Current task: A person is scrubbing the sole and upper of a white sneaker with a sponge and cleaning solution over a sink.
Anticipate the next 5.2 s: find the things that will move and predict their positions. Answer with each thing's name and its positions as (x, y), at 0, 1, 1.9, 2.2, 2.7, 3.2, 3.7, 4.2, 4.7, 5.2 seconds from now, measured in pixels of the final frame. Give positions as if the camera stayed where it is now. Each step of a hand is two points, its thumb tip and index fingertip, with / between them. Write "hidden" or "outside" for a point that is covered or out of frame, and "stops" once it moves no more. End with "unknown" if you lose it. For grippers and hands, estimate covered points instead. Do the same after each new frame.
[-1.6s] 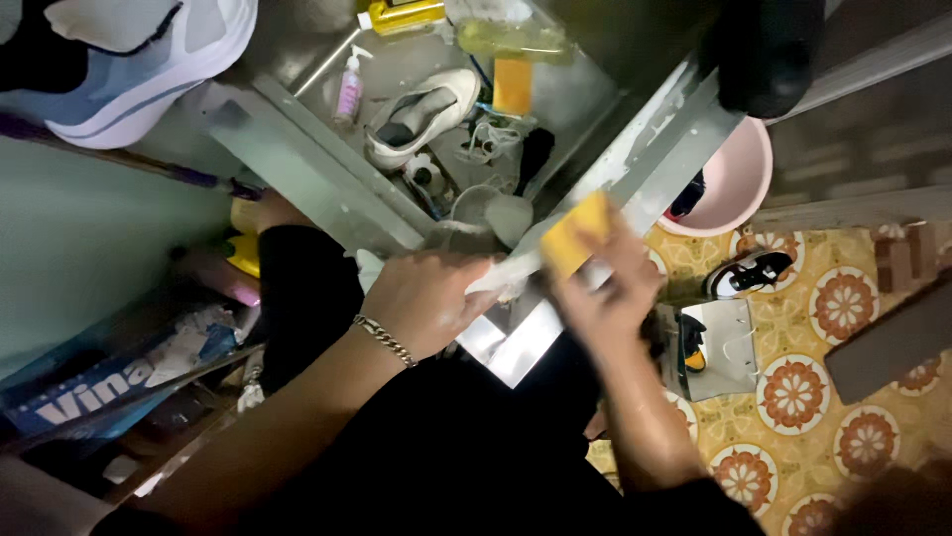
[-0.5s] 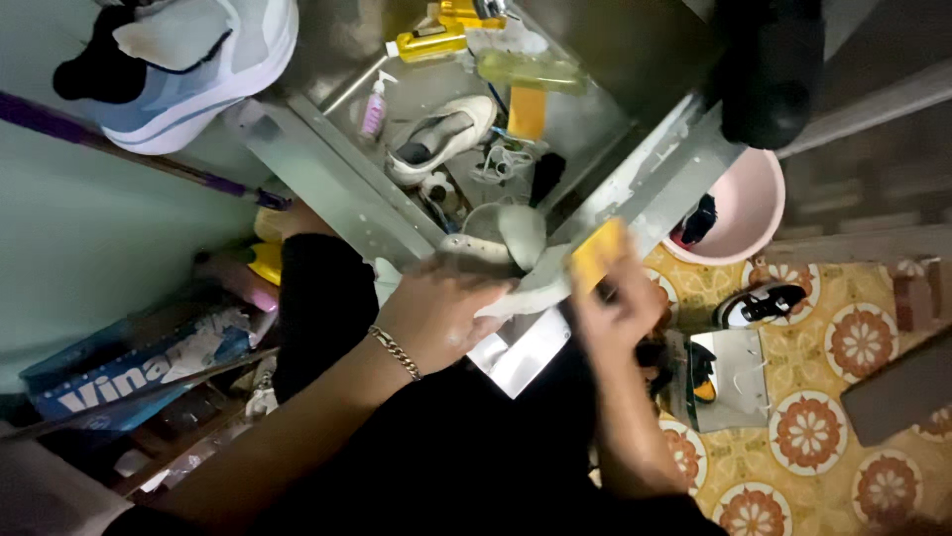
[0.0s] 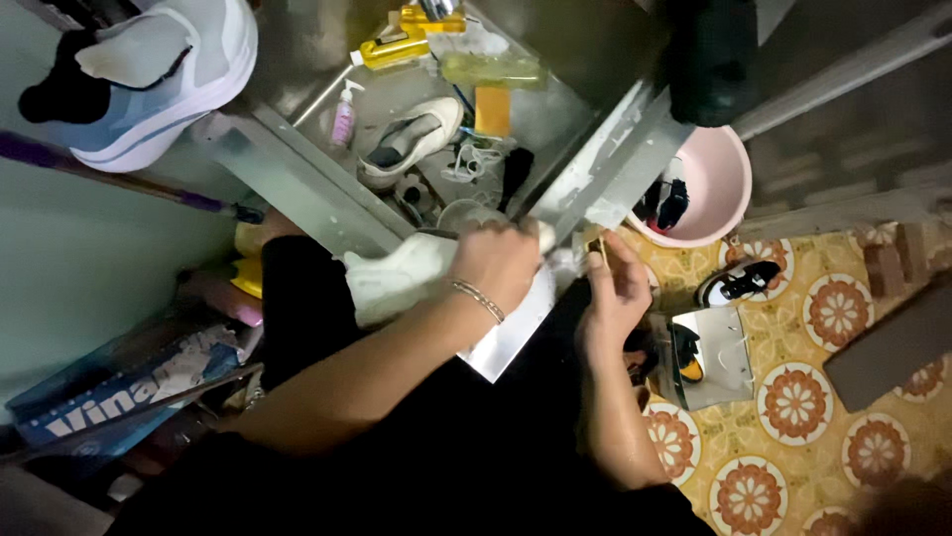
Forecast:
white unlaced sneaker with dark lining: (439, 265) (441, 241) (442, 223) (442, 224) (438, 221) (442, 219) (480, 237) (462, 225) (486, 232) (479, 229)
yellow-backed scrub brush: (595, 253) (577, 266) (583, 218) (602, 193) (590, 208) (568, 237) (565, 229) (543, 246) (565, 222) (559, 225)
left hand: (532, 256)/(523, 233) (545, 279)/(554, 229) (540, 251)/(552, 208) (535, 241)/(546, 203) (529, 236)/(551, 199) (532, 262)/(555, 196) (509, 249)/(494, 226) (511, 240)/(507, 237) (517, 253)/(513, 243) (511, 247)/(500, 252)
right hand: (588, 252)/(613, 233) (541, 288)/(585, 255) (557, 231)/(587, 206) (573, 213)/(602, 186) (564, 219)/(602, 182) (534, 260)/(568, 228) (539, 245)/(575, 218) (517, 262)/(545, 239) (537, 236)/(569, 214) (537, 241)/(565, 219)

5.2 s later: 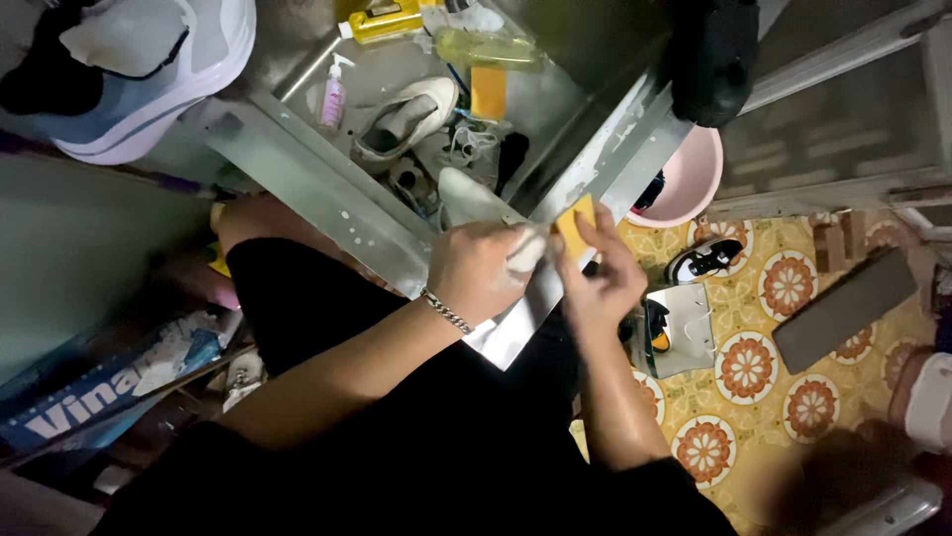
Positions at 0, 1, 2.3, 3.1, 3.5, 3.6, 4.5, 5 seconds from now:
white unlaced sneaker with dark lining: (498, 231) (479, 238) (419, 242) (432, 235) (438, 233) stops
yellow-backed scrub brush: (574, 226) (526, 262) (473, 217) (468, 230) (464, 273) (489, 237) (499, 222) (480, 254)
left hand: (530, 248)/(520, 253) (489, 277)/(490, 265) (388, 314)/(396, 254) (414, 304)/(417, 248) (435, 292)/(446, 265) (438, 294)/(453, 255) (421, 299)/(445, 258) (429, 299)/(444, 264)
right hand: (552, 241)/(579, 221) (504, 284)/(528, 249) (451, 241)/(464, 215) (443, 255)/(459, 227) (452, 290)/(467, 258) (470, 256)/(484, 230) (479, 241)/(496, 215) (469, 278)/(480, 254)

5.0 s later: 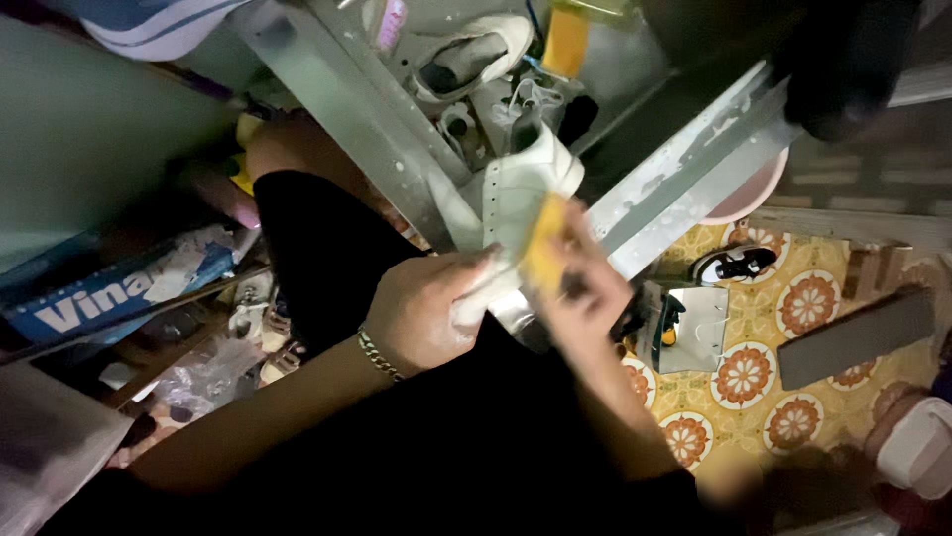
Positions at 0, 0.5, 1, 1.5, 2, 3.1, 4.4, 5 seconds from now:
white unlaced sneaker with dark lining: (509, 223) (508, 214) (495, 224) (471, 227) (473, 219) (478, 214) (525, 218) (540, 211)
yellow-backed scrub brush: (544, 244) (532, 258) (596, 167) (552, 170) (560, 168) (610, 164) (641, 258) (666, 240)
left hand: (484, 286)/(508, 252) (479, 287)/(495, 241) (457, 281)/(485, 246) (454, 285)/(441, 263) (446, 267)/(446, 248) (402, 241)/(397, 190) (608, 264)/(649, 170) (600, 246)/(633, 151)
right hand: (527, 269)/(545, 245) (506, 291)/(531, 259) (566, 175)/(594, 155) (519, 191)/(544, 163) (533, 193)/(564, 159) (653, 169)/(579, 159) (592, 282)/(644, 264) (617, 259)/(666, 236)

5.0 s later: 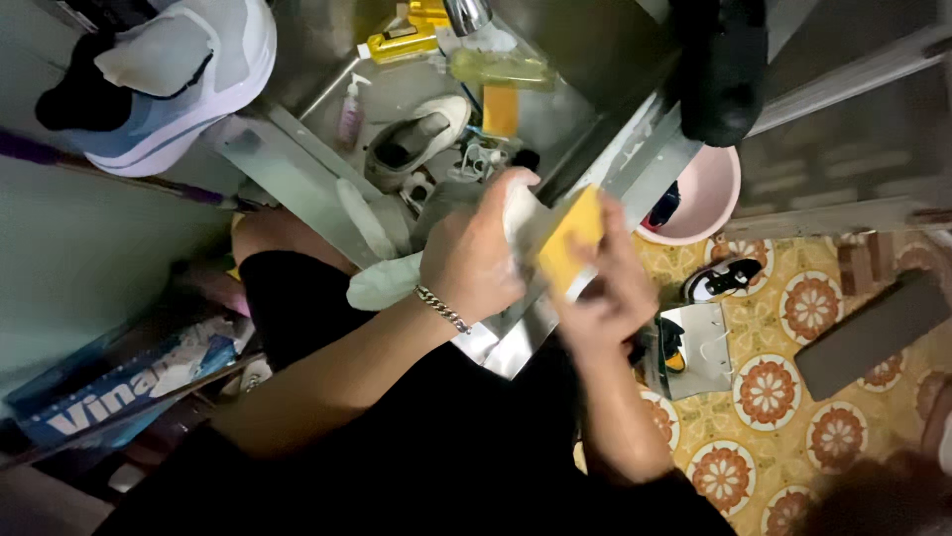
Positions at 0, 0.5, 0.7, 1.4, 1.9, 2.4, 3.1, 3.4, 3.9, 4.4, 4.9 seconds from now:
white unlaced sneaker with dark lining: (469, 238) (467, 233) (453, 230) (485, 236) (480, 219) (350, 194) (402, 201) (439, 204) (445, 213) stops
yellow-backed scrub brush: (570, 241) (570, 233) (530, 262) (586, 208) (579, 194) (471, 225) (513, 187) (500, 233) (512, 241) (500, 259) (489, 281)
left hand: (529, 260)/(533, 175) (525, 255)/(524, 171) (527, 251)/(525, 167) (520, 262)/(530, 188) (514, 268)/(496, 183) (361, 234)/(291, 193) (438, 279)/(370, 190) (452, 300)/(429, 230) (502, 290)/(463, 230) (502, 290)/(461, 236) (487, 276)/(447, 226)
right hand: (534, 265)/(568, 238) (544, 257)/(574, 235) (496, 291)/(523, 270) (561, 234)/(588, 204) (597, 195)/(598, 153) (462, 216)/(485, 211) (513, 215)/(523, 172) (549, 218)/(511, 216) (535, 204)/(540, 224) (514, 218)/(520, 238) (498, 236)/(507, 258)

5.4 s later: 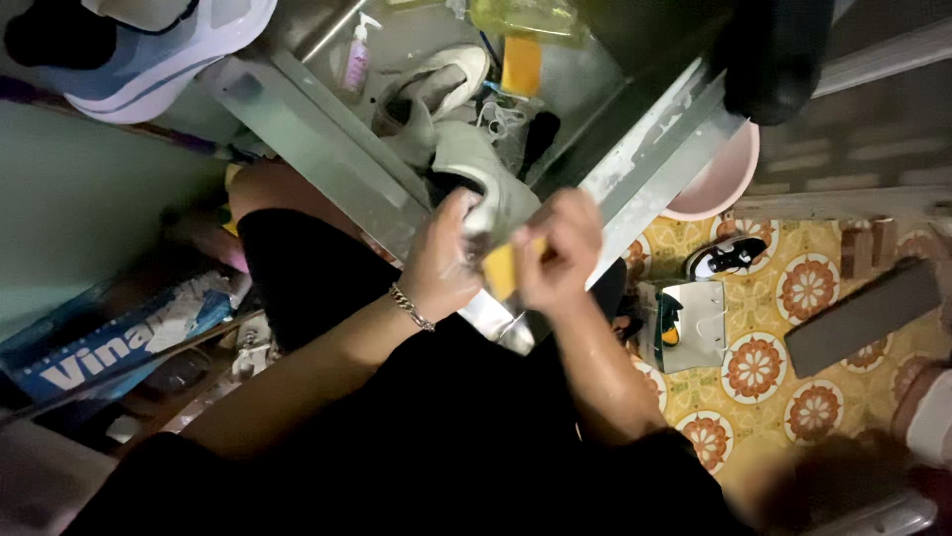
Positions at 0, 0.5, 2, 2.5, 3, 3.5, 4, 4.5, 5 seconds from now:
white unlaced sneaker with dark lining: (476, 182) (476, 179) (468, 186) (479, 188) (508, 194) (524, 213) (520, 210) (517, 215) (525, 219)
yellow-backed scrub brush: (503, 268) (501, 270) (530, 244) (549, 220) (581, 230) (573, 233) (529, 282) (551, 258) (587, 224)
left hand: (512, 255)/(495, 211) (506, 258)/(488, 211) (486, 254)/(465, 213) (509, 249)/(476, 212) (558, 273)/(539, 250) (566, 255)/(546, 265) (570, 268)/(554, 267) (538, 274)/(540, 267) (553, 265)/(538, 262)
right hand: (514, 226)/(523, 243) (515, 226)/(524, 243) (553, 197)/(548, 222) (582, 179)/(579, 208) (626, 177)/(618, 207) (610, 181)/(598, 211) (540, 230)/(556, 253) (578, 203)/(575, 228) (618, 176)/(613, 203)

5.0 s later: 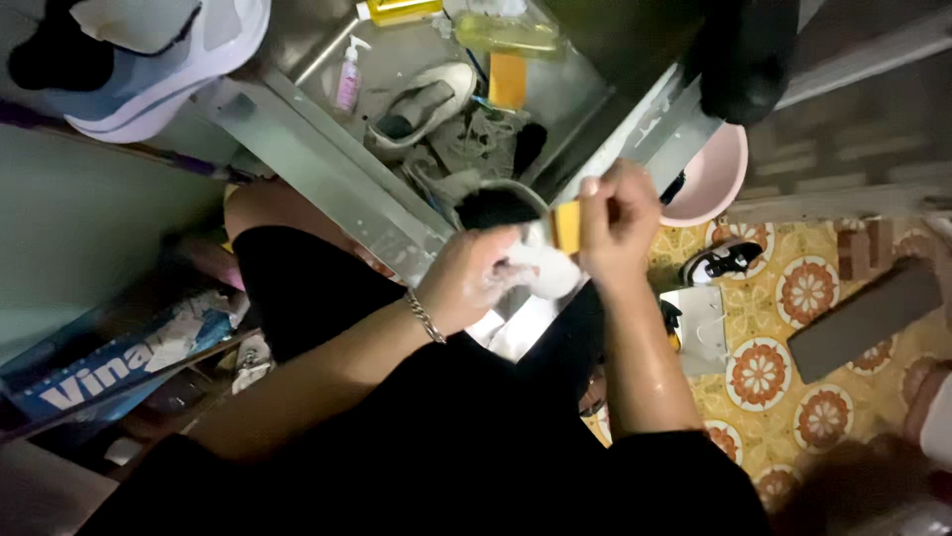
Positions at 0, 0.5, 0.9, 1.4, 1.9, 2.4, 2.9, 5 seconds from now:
white unlaced sneaker with dark lining: (506, 223) (494, 218) (506, 225) (493, 214) (487, 220) (475, 213) (485, 213) (403, 72)
yellow-backed scrub brush: (565, 226) (527, 257) (561, 226) (546, 236) (583, 249) (521, 262) (560, 239) (511, 135)
left hand: (534, 267)/(520, 265) (530, 273)/(533, 263) (530, 269)/(530, 266) (516, 264)/(530, 236) (506, 244)/(522, 238) (540, 275)/(534, 262) (540, 276)/(525, 276) (382, 77)/(406, 74)
right hand: (591, 178)/(589, 205) (548, 207)/(549, 231) (589, 186)/(591, 212) (579, 197)/(574, 223) (610, 219)/(599, 249) (545, 212)/(546, 244) (592, 203)/(591, 232) (537, 180)/(528, 163)

